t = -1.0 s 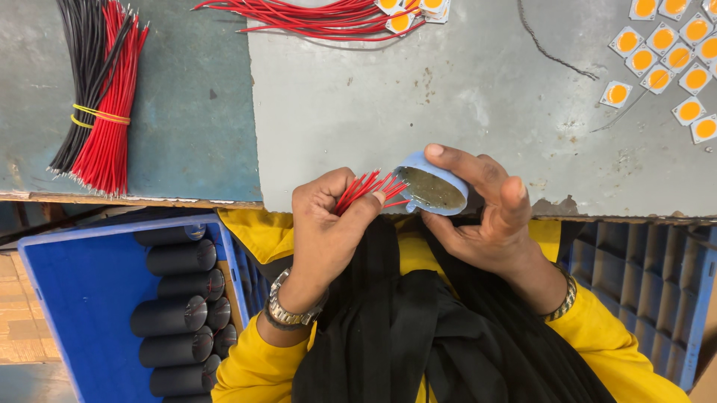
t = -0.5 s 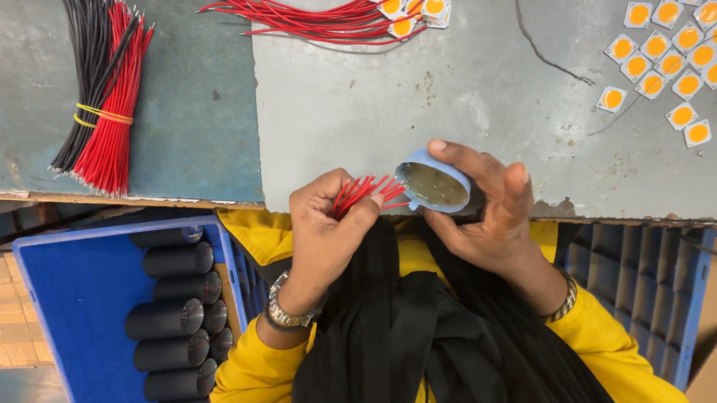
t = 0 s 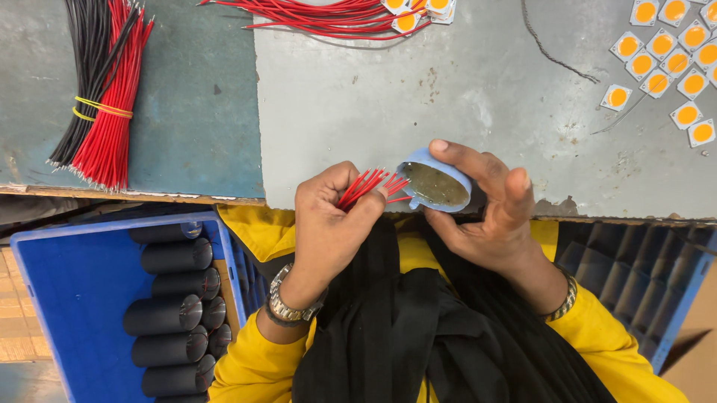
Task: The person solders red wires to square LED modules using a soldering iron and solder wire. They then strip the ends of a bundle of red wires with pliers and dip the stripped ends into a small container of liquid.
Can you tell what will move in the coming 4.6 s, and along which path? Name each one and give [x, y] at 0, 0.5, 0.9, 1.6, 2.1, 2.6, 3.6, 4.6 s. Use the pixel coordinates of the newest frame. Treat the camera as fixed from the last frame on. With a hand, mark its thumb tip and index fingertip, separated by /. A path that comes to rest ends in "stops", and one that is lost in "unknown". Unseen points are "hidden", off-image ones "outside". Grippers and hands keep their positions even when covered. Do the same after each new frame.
right hand: [423, 193]/[524, 173] [423, 190]/[508, 187] [425, 190]/[510, 184] [426, 195]/[539, 162] [428, 195]/[540, 162] [427, 195]/[536, 168] [427, 196]/[540, 171] [427, 192]/[532, 195]

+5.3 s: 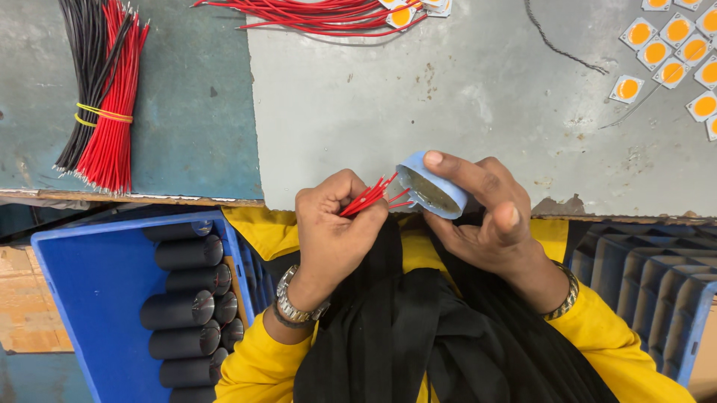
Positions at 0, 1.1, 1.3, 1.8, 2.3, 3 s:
small light blue cup: [432, 186] [436, 176] [440, 174] [442, 173] [434, 182] [432, 182]
left hand: [379, 198]/[365, 212] [377, 194]/[365, 211] [377, 194]/[367, 209] [385, 192]/[349, 219] stops
right hand: [422, 187]/[512, 207] [426, 190]/[526, 170] [429, 191]/[543, 156] [431, 192]/[547, 156] [427, 187]/[522, 206] [424, 182]/[511, 205]

